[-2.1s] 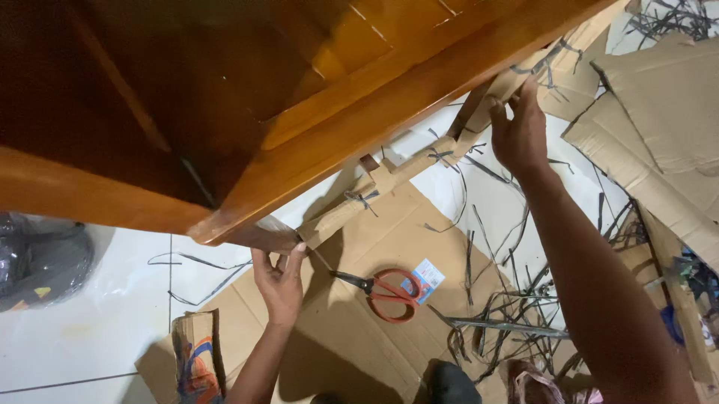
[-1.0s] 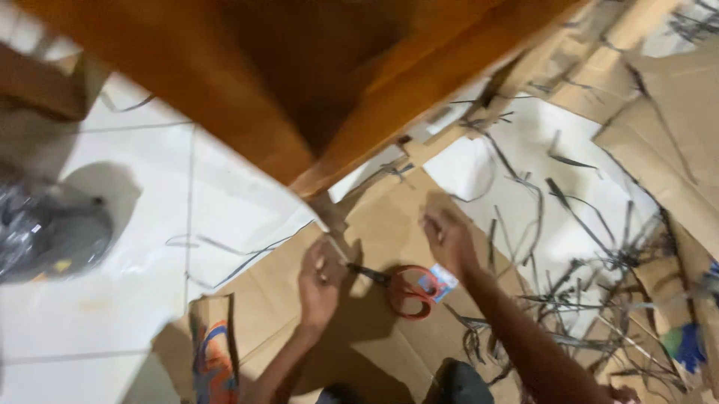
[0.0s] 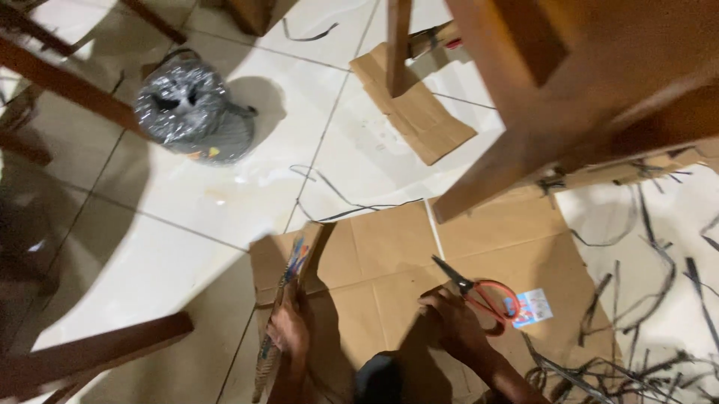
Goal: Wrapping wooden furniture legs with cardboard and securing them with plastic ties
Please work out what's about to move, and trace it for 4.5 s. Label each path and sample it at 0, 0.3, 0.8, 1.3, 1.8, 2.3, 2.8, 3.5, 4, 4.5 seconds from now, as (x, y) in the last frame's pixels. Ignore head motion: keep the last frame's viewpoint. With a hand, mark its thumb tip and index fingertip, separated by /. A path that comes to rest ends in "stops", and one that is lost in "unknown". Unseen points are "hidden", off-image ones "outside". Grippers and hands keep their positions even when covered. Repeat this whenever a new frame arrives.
cardboard strip with orange print: (289, 297) (390, 284) (451, 278) (600, 302) (626, 303) stops
left hand: (293, 302)/(288, 286) (387, 289)/(393, 264) (437, 295)/(438, 272) (462, 327)/(472, 311) (526, 341)/(544, 338) (546, 331)/(551, 326) (649, 383)/(671, 382) outside outside outside
right hand: (428, 317)/(422, 306) (430, 304)/(430, 288) (445, 306)/(440, 295) (622, 289)/(621, 282) outside outside outside outside outside outside

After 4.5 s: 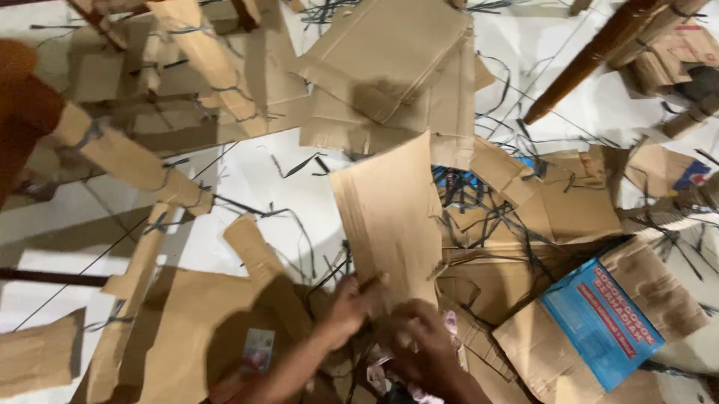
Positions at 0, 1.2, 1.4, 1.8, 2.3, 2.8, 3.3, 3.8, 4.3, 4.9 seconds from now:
wide cardboard piece with blue-green logo: (391, 230) (157, 400) outside outside outside outside outside outside outside (51, 402)
left hand: (386, 281)/(389, 282) outside outside outside outside (70, 393)/(19, 393) (57, 397)/outside (69, 400)/(30, 398) (79, 398)/(34, 388) (89, 388)/(51, 389)
right hand: (383, 341)/(390, 327) (226, 364)/(234, 340) (168, 392)/(168, 378) outside/(89, 392) (111, 388)/(127, 374) outside/(47, 377) outside/(16, 386) outside outside/(46, 398) outside/(96, 391)

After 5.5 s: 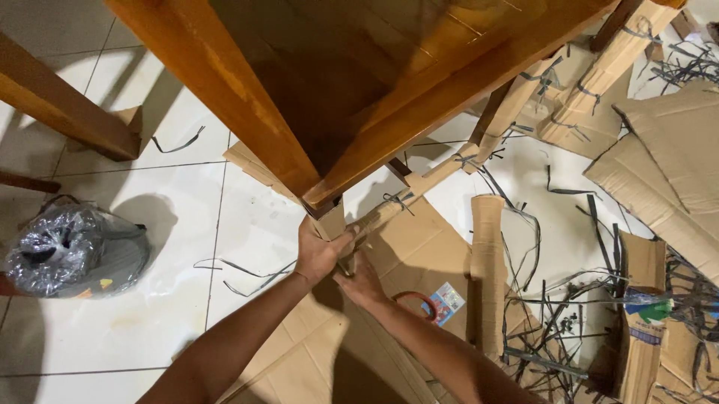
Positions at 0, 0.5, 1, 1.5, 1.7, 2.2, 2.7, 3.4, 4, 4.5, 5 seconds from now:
wide cardboard piece with blue-green logo: (331, 227) (335, 227) (329, 231) (344, 236) (357, 230) stops
gray plastic tie: hidden hidden hidden hidden hidden hidden outside outside (590, 315) (536, 289) (481, 291)
left hand: (351, 233)/(336, 218) (355, 241)/(340, 222) (350, 239)/(336, 219) (366, 251)/(319, 207) (339, 271)/(297, 254) (475, 307)/(477, 304) (572, 326)/(567, 324) (549, 329)/(545, 323) (551, 320)/(563, 314) (530, 312)/(522, 301) (473, 316)/(464, 306)
right hand: (331, 270)/(349, 256) (340, 263)/(358, 267) (370, 290)/(383, 286) (430, 295)/(432, 288) (450, 317)/(449, 301) (546, 339)/(547, 335) outside/(716, 371) (709, 342)/(706, 334) (625, 292)/(624, 287) (551, 290)/(539, 284) (478, 300)/(475, 299)

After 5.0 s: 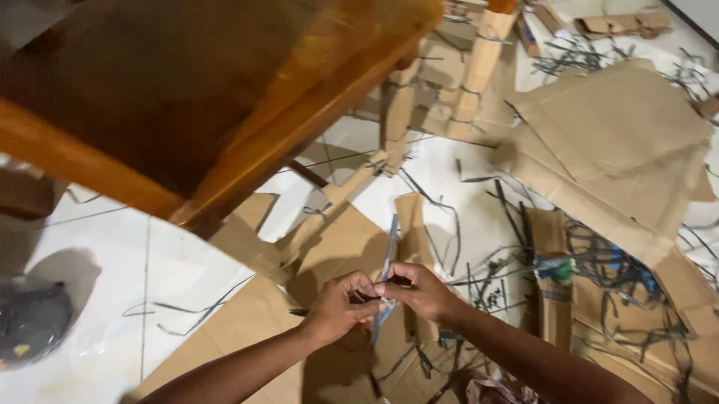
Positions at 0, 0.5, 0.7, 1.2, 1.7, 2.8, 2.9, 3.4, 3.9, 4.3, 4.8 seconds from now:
gray plastic tie: (383, 283) (368, 278) (372, 277) (377, 273) (380, 270) (383, 268) (383, 268) (389, 269) (388, 272) (391, 266) (359, 259)
left hand: (380, 308)/(372, 300) (365, 298)/(359, 294) (372, 295)/(369, 288) (381, 281)/(371, 274) (380, 279)/(380, 266) (379, 271)/(379, 254) (379, 270)/(379, 264) (388, 272)/(386, 264) (382, 274)/(385, 256) (383, 269)/(380, 256) (340, 214)/(343, 201)
right hand: (379, 292)/(378, 291) (369, 277)/(368, 274) (374, 272)/(372, 271) (382, 276)/(379, 269) (386, 268)/(384, 273) (387, 291)/(385, 293) (387, 292)/(387, 293) (392, 281)/(388, 280) (397, 276)/(392, 278) (400, 273)/(396, 274) (443, 284)/(448, 292)

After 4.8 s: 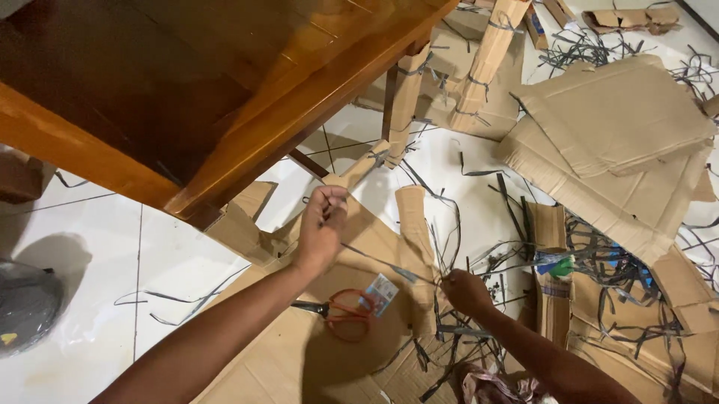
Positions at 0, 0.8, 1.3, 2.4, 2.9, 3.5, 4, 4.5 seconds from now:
wide cardboard piece with blue-green logo: (240, 235) (240, 235) (240, 235) (240, 235) (231, 223) (232, 225) (228, 234) (234, 228)
gray plastic tie: (359, 252) (314, 241) (346, 223) (331, 194) (267, 202) (260, 217) (186, 216) (198, 222)
left hand: (342, 207)/(345, 194) (317, 180)/(321, 163) (354, 214)/(362, 208) (250, 227)/(186, 205) (263, 220)/(236, 203) (263, 230)/(221, 188) (181, 210)/(206, 178) (189, 215)/(196, 201)
right hand: (443, 279)/(447, 286) (455, 279)/(464, 277) (384, 261)/(377, 241) (339, 199)/(334, 202) (263, 203)/(264, 221) (260, 226)/(276, 225) (234, 241)/(263, 233) (239, 246)/(247, 219)

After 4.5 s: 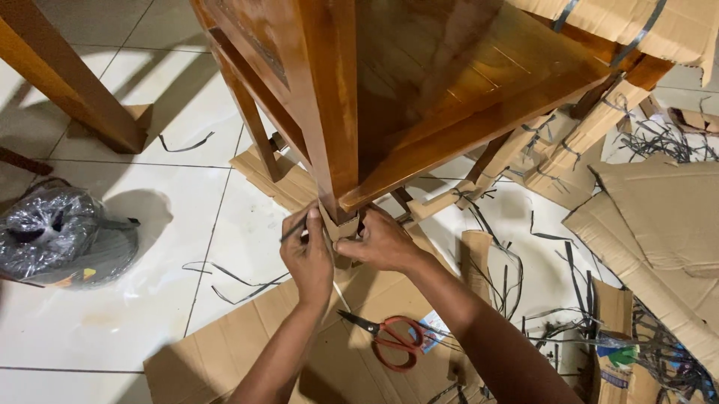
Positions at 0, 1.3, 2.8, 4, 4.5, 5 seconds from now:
gray plastic tie: (312, 219) (342, 258) (346, 258) (345, 269) (350, 256) (348, 248)
left hand: (313, 211)/(318, 199) (348, 267)/(348, 281) (338, 266)/(344, 268) (326, 270)/(350, 265) (340, 265)/(347, 264) (348, 270)/(349, 243)
right hand: (341, 250)/(346, 226) (355, 308)/(358, 308) (368, 290)/(374, 291) (360, 266)/(355, 262) (358, 259)/(363, 251) (360, 262)/(353, 258)

